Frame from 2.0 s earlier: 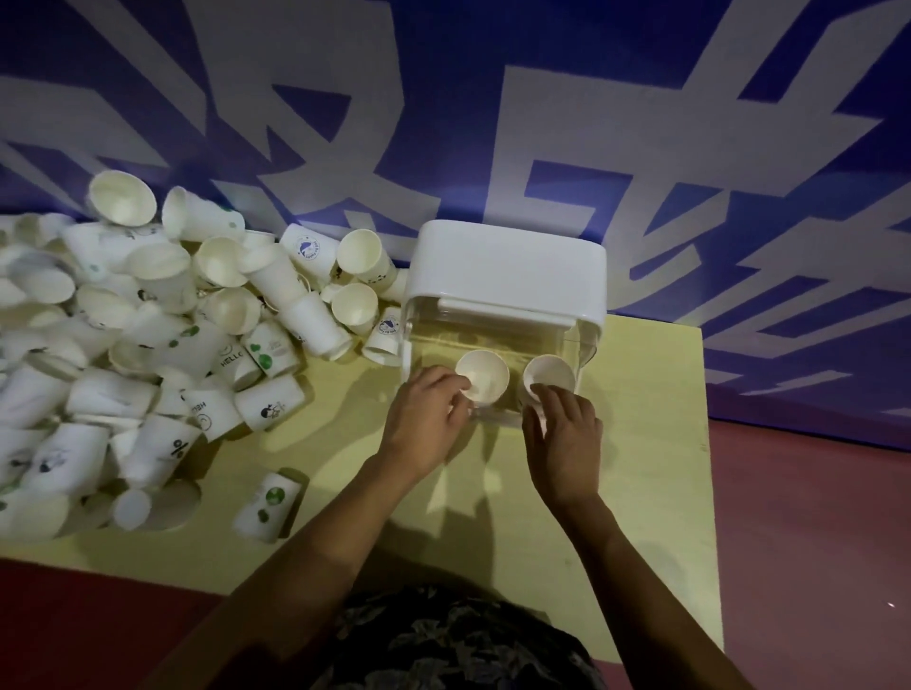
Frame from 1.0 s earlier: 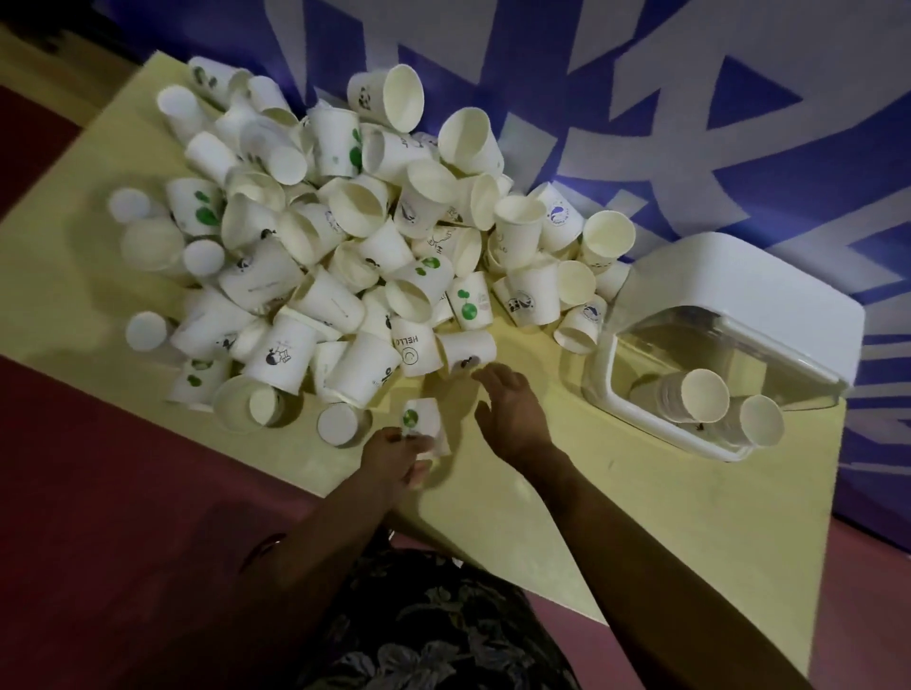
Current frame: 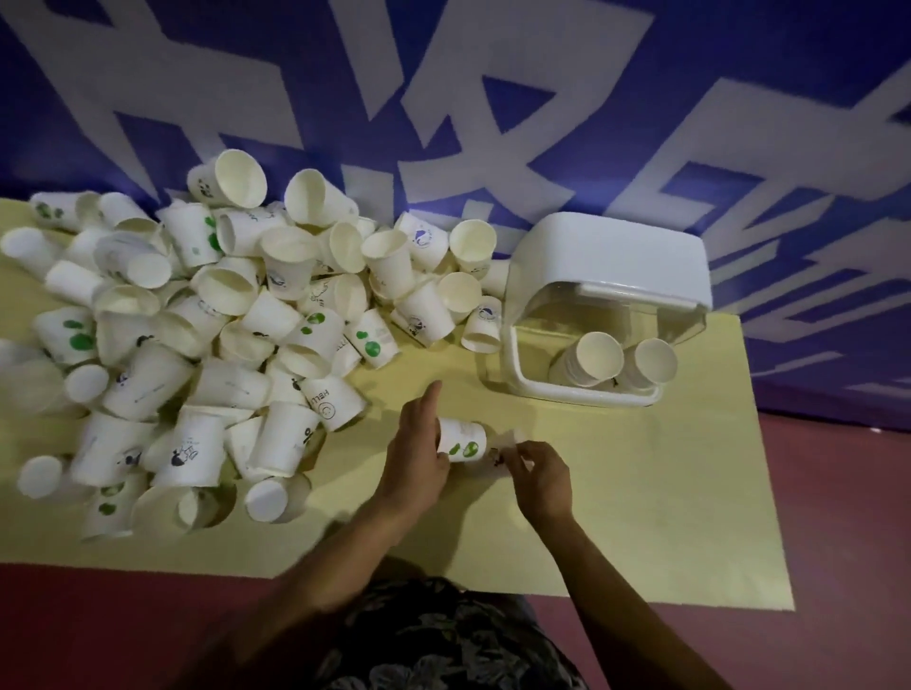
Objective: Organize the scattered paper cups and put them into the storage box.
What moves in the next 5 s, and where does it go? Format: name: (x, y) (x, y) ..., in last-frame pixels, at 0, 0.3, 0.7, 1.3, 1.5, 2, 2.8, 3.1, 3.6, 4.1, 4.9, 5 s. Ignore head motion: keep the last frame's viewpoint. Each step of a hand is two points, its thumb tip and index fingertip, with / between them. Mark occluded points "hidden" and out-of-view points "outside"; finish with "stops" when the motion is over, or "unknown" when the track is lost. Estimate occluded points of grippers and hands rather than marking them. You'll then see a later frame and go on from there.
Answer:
paper cup with green leaf print: (461, 440) (561, 401) (617, 323) (593, 354) (601, 353) (596, 357) (596, 357) (596, 357) (596, 357) (596, 357) hidden hidden
paper cup with dark logo: (498, 455) (608, 409) (721, 352) (657, 360) (662, 356) (650, 362) (650, 362) (650, 362) (650, 362) (650, 362) hidden hidden
paper cup with percent sign: (283, 438) (283, 438) (283, 438) (283, 438) (283, 438) (283, 438) (310, 427) (327, 437) (413, 379) (589, 335) (597, 352) (601, 352)
paper cup with HELLO smiley: (333, 400) (333, 400) (333, 400) (333, 400) (333, 400) (340, 404) (352, 410) (393, 419) (477, 401) (691, 357) (653, 357) (663, 356)
left hand: (443, 455)/(437, 380) (533, 409)/(557, 345) (610, 357)/(636, 342) (611, 370)/(615, 371) (616, 366)/(619, 357) (374, 412)/(370, 385) (313, 437)/(323, 400) (335, 442)/(334, 411) (406, 388)/(406, 387) (594, 364)/(603, 356) (617, 366)/(618, 354) (602, 363)/(602, 353)
right hand: (509, 450)/(506, 458) (620, 419)/(610, 431) (716, 380)/(712, 373) (652, 388)/(644, 386) (650, 383)/(646, 370) (471, 428)/(460, 415) (359, 409)/(362, 413) (405, 429)/(405, 433) (491, 420)/(484, 411) (683, 390)/(687, 372) (659, 388)/(656, 368) (657, 384)/(656, 363)

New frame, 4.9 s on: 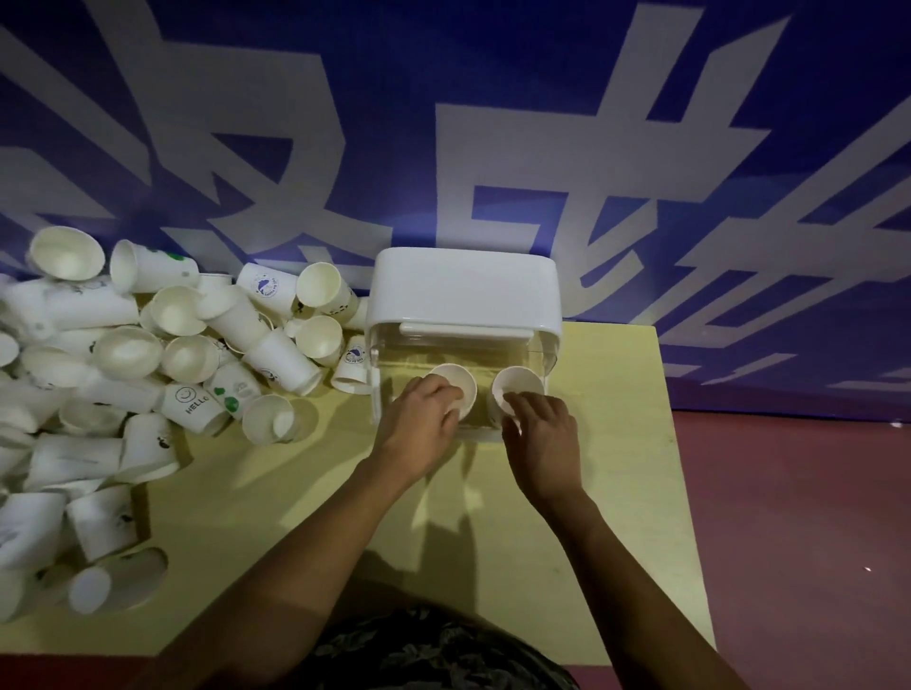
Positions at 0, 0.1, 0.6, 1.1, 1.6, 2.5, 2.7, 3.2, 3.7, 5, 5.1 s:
white paper cup: (273, 418) (273, 418) (267, 416) (249, 400) (259, 392) (444, 382) (447, 391) (455, 396) (455, 396) (455, 396) hidden
paper cup with blue logo: (353, 364) (353, 364) (353, 364) (352, 361) (344, 402) (533, 389) (522, 396) (510, 395) (510, 395) (510, 395) hidden
paper cup with panda print: (283, 361) (283, 361) (283, 361) (283, 361) (283, 361) (283, 361) (283, 361) (283, 361) (283, 369) (427, 371) (440, 376)
paper cup with blue logo: hidden hidden hidden hidden hidden hidden (385, 516) (385, 516) (362, 492) (534, 384) (530, 388)
left hand: (452, 408)/(460, 393) (428, 408)/(435, 396) (280, 437)/(279, 414) (241, 423)/(251, 417) (250, 415)/(257, 404) (442, 407)/(448, 416) (446, 411)/(455, 413) (346, 419)/(351, 410) (275, 381)/(260, 353) (423, 402)/(432, 396) (437, 404)/(447, 403)
right hand: (510, 426)/(508, 404) (498, 425)/(496, 401) (331, 431)/(325, 428) (329, 372)/(331, 374) (338, 425)/(332, 414) (533, 425)/(525, 431) (525, 432)/(515, 430) (451, 463)/(448, 463) (396, 497)/(421, 495) (526, 414)/(523, 400) (525, 415)/(517, 411)

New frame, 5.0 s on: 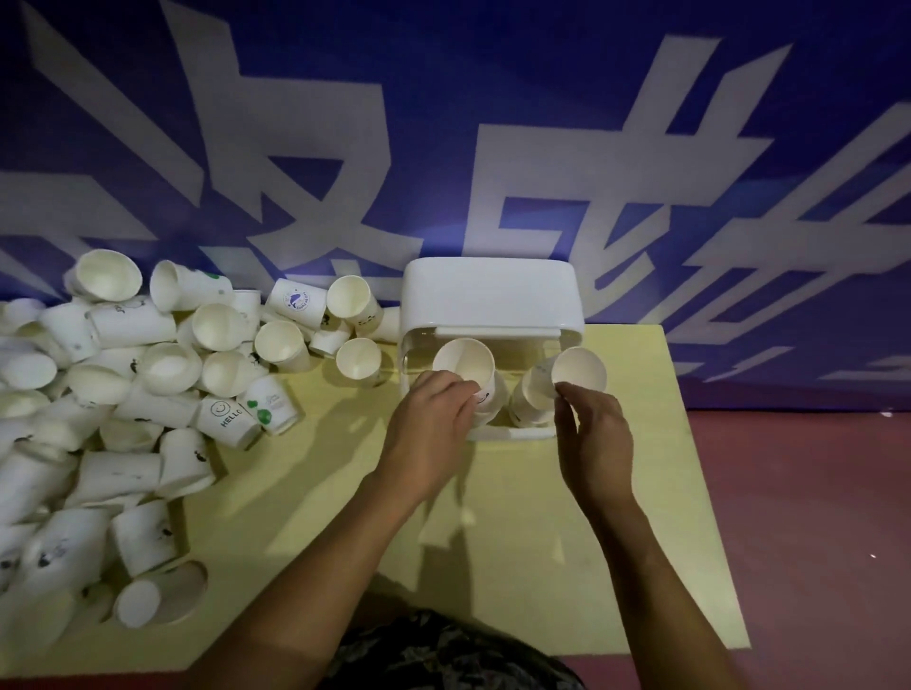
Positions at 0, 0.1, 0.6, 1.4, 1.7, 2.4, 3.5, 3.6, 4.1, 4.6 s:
paper cup with panda print: (465, 370) (475, 375) (483, 384) (482, 387) (482, 387) (482, 387) hidden hidden hidden hidden
paper cup with blue logo: (574, 374) (566, 380) (551, 384) (542, 386) (542, 386) (542, 386) hidden hidden hidden hidden
paper cup with green leaf print: (269, 404) (269, 404) (269, 404) (279, 400) (301, 426) (355, 389) (477, 391) (471, 392) (481, 360) (483, 350)
white paper cup: (359, 361) (359, 361) (359, 361) (362, 358) (370, 390) (425, 403) (540, 386) (537, 389) (532, 357) (530, 356)
left hand: (467, 398)/(474, 392) (477, 400)/(485, 399) (494, 401)/(498, 392) (276, 404)/(263, 377) (275, 407)/(276, 388) (331, 402)/(331, 400) (483, 391)/(475, 375) (481, 400)/(449, 385) (500, 357)/(481, 352) (471, 387)/(462, 377)
right hand: (562, 405)/(557, 392) (559, 407)/(550, 404) (546, 417)/(538, 410) (354, 402)/(350, 363) (363, 415)/(356, 396) (409, 423)/(405, 411) (571, 401)/(577, 385) (562, 407)/(578, 394) (532, 358)/(537, 350) (515, 409)/(514, 400)

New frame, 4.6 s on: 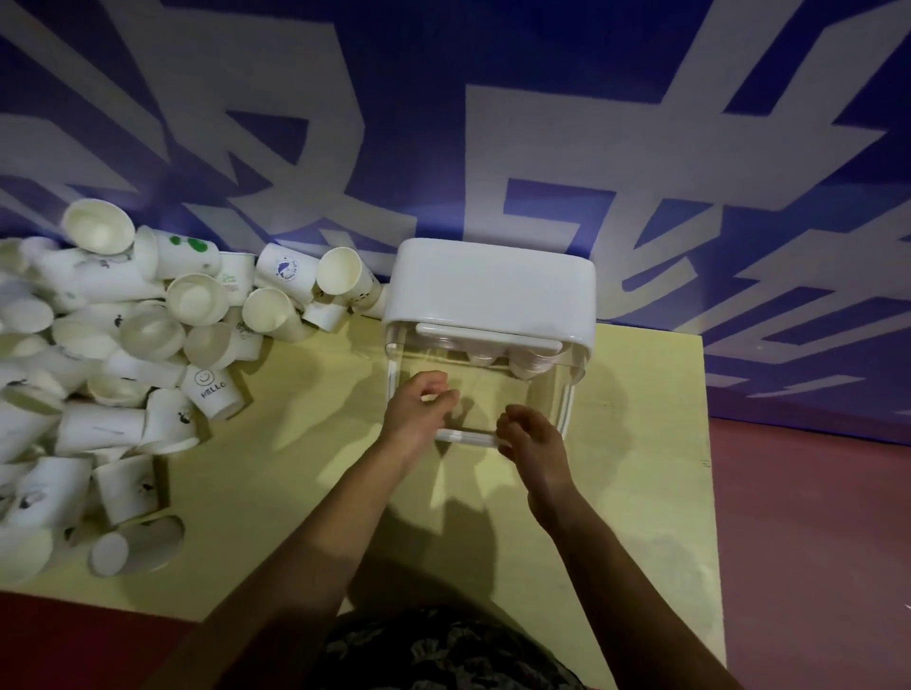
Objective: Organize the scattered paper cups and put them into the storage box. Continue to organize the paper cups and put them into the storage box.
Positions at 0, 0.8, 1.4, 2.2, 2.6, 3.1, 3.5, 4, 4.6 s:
white paper cup with faint lettering: (100, 427) (99, 429) (105, 422) (216, 437) (334, 395) (414, 401) (407, 402) hidden hidden
paper cup with HELLO smiley: (212, 391) (212, 391) (211, 384) (319, 482) (407, 475) (505, 454) (437, 385) (384, 405) (384, 405)
paper cup with dark logo: (171, 421) (171, 421) (171, 421) (171, 421) (171, 421) (171, 421) (171, 421) (171, 421) (233, 423)
left hand: (455, 391)/(449, 376) (101, 448)/(82, 426) (84, 437)/(95, 443) (215, 451)/(207, 465) (339, 422)/(344, 431) (421, 419)/(428, 423) (362, 433)/(371, 424) (227, 458)/(237, 450) (139, 402)/(130, 378)
right hand: (500, 422)/(502, 410) (239, 467)/(240, 454) (183, 407)/(232, 380) (327, 480)/(326, 492) (416, 490)/(408, 499) (507, 477)/(502, 478) (437, 422)/(428, 409) (362, 440)/(357, 416) (214, 444)/(223, 446)

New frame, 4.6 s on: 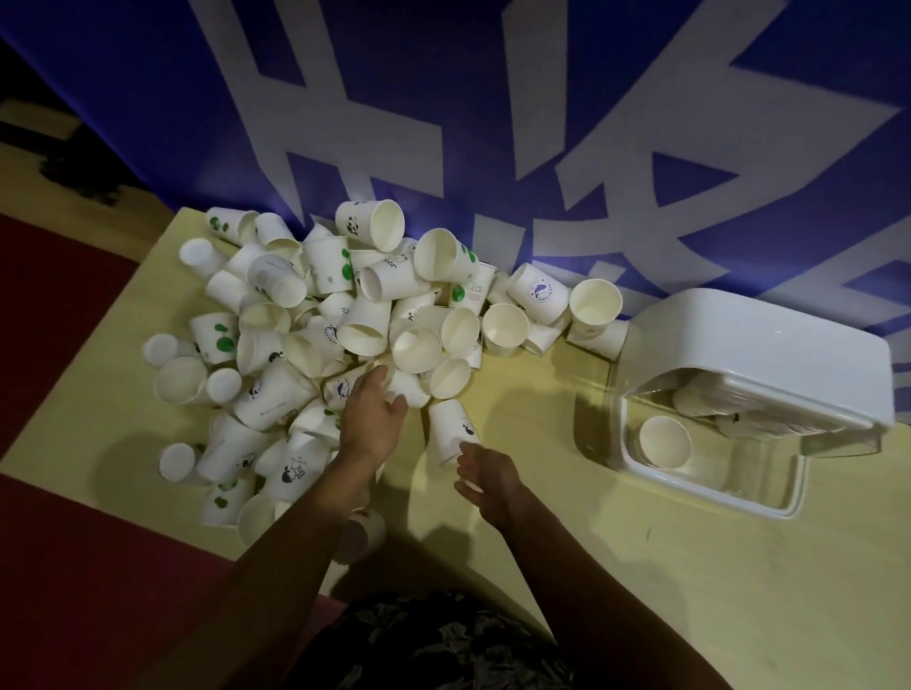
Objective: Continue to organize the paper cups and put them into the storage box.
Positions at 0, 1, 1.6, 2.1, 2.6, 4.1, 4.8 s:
paper cup with dark logo: (453, 430) (681, 441) (661, 441) hidden hidden hidden hidden
white paper cup: (403, 386) (555, 420) (658, 426) (677, 431) (668, 436) (668, 436) hidden
paper cup with dark print: hidden (446, 406) (446, 406) (446, 406) (446, 406) (526, 415) (703, 447)
white paper cup: hidden hidden hidden hidden hidden (443, 370) (600, 414)
left hand: (399, 397)/(385, 371) (560, 432)/(562, 433) (674, 455)/(680, 448) (698, 456)/(699, 455) (599, 454)/(609, 453) (431, 389)/(423, 404) (596, 428)/(592, 428)
right hand: (456, 451)/(457, 453) (696, 477)/(698, 463) (670, 479)/(658, 477) (748, 522)/(734, 507) (666, 504)/(656, 510) (539, 433)/(532, 432) (685, 466)/(672, 465)

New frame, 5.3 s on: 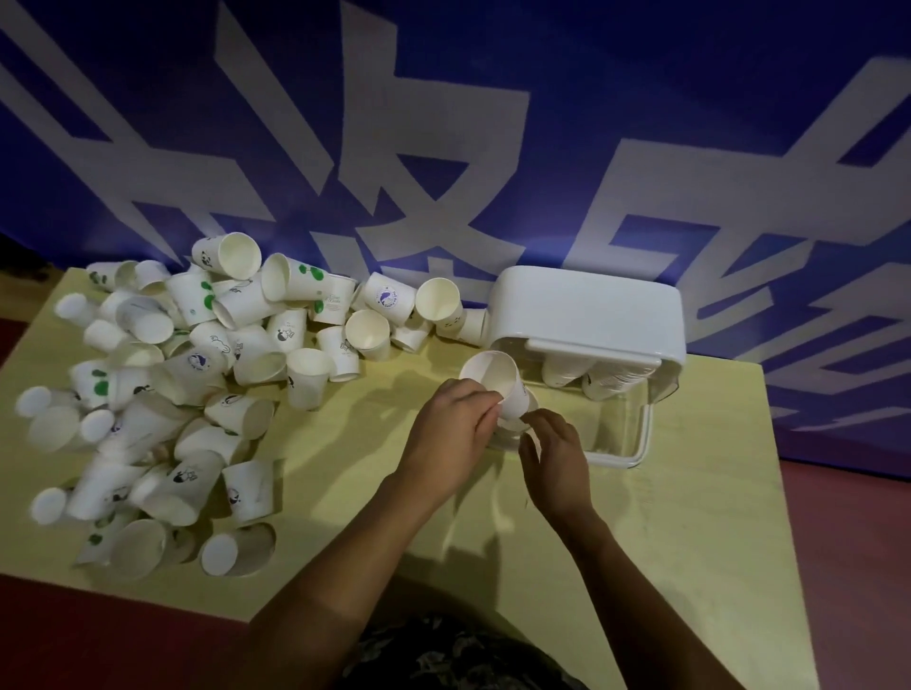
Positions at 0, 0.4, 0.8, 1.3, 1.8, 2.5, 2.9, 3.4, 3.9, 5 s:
white paper cup: (495, 381) (510, 406) (506, 409) (506, 409) (506, 409) (506, 409) (506, 409) hidden hidden hidden
paper cup with percent sign: (236, 551) (236, 551) (236, 551) (236, 551) (236, 549) (322, 449) (520, 394) (509, 401) hidden hidden
paper cup with blue logo: (145, 548) (145, 548) (145, 548) (146, 533) (149, 531) (275, 421) (411, 387) (469, 383) (513, 393) (506, 405)
paper cup with blue logo: (249, 489) (249, 489) (249, 489) (249, 489) (249, 489) (249, 489) hidden hidden hidden (378, 541)
left hand: (493, 405)/(500, 397) (520, 427)/(523, 418) (393, 462)/(395, 448) (156, 538)/(155, 544) (145, 540)/(147, 543) (275, 444)/(255, 462) (410, 408)/(402, 422) (477, 404)/(478, 412) (507, 426)/(521, 410) (263, 499)/(260, 516)
right hand: (525, 442)/(522, 419) (561, 457)/(553, 448) (467, 486)/(465, 483) (284, 541)/(276, 516) (222, 572)/(228, 525) (297, 475)/(326, 420) (509, 432)/(512, 424) (510, 434)/(513, 432) (550, 452)/(548, 432) (368, 555)/(392, 511)

